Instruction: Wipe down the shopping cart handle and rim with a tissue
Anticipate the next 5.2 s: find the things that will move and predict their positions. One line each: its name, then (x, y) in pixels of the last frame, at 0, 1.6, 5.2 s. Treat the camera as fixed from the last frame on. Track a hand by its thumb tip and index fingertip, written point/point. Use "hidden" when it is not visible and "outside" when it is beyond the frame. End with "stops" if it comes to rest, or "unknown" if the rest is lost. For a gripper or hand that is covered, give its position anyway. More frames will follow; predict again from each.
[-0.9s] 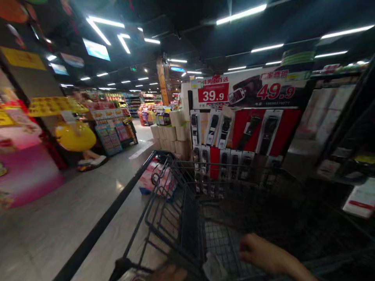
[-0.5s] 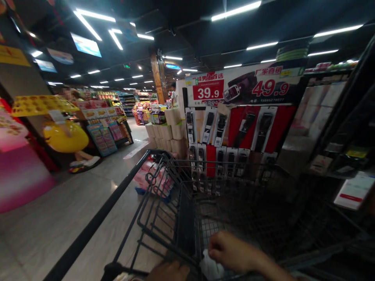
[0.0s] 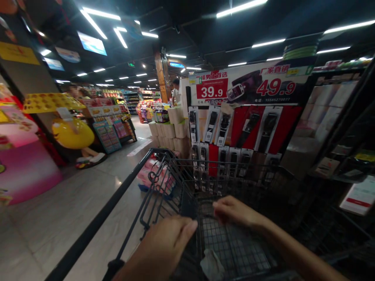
white tissue: (212, 265) (212, 265) (212, 245)
right hand: (211, 204)/(217, 219) (215, 228)/(224, 236) (224, 260)/(211, 255)

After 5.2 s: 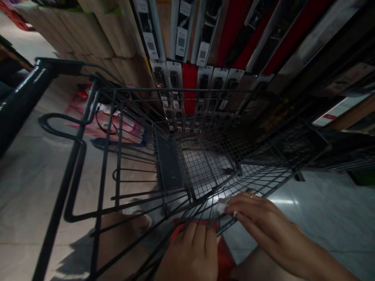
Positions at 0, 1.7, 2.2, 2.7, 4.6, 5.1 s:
white tissue: (224, 206) (294, 179) (282, 192) (295, 186) (321, 212) (320, 202)
right hand: (242, 216)/(223, 215) (294, 191)/(291, 179) (286, 209)/(285, 199) (290, 195)/(294, 180) (326, 214)/(323, 211) (327, 201)/(321, 198)

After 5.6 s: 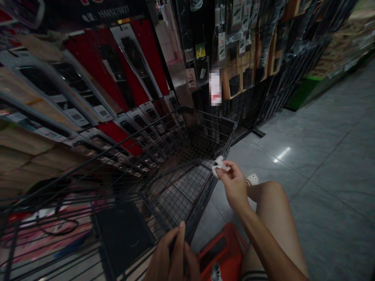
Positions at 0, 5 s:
white tissue: (219, 165) (198, 211)
left hand: (179, 242)/(183, 225) (195, 265)/(188, 244)
right hand: (221, 168)/(226, 165) (201, 211)/(194, 210)

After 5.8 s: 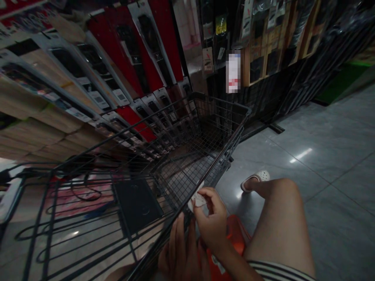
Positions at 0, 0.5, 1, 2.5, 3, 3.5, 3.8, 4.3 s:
white tissue: (197, 201) (222, 173) (208, 178) (216, 162) (222, 153) (231, 147) (225, 146) (231, 145)
right hand: (198, 202)/(195, 196) (220, 175)/(222, 169) (209, 179)/(205, 176) (216, 166)/(213, 161) (220, 157)/(218, 153) (230, 151)/(229, 146) (225, 149)/(220, 146) (232, 148)/(235, 141)

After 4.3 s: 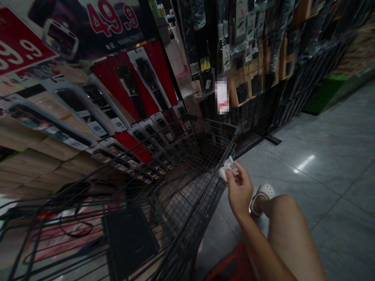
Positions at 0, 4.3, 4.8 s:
white tissue: (227, 169) (205, 208) (202, 208)
right hand: (228, 172)/(231, 163) (202, 211)/(205, 204) (198, 214)/(199, 208)

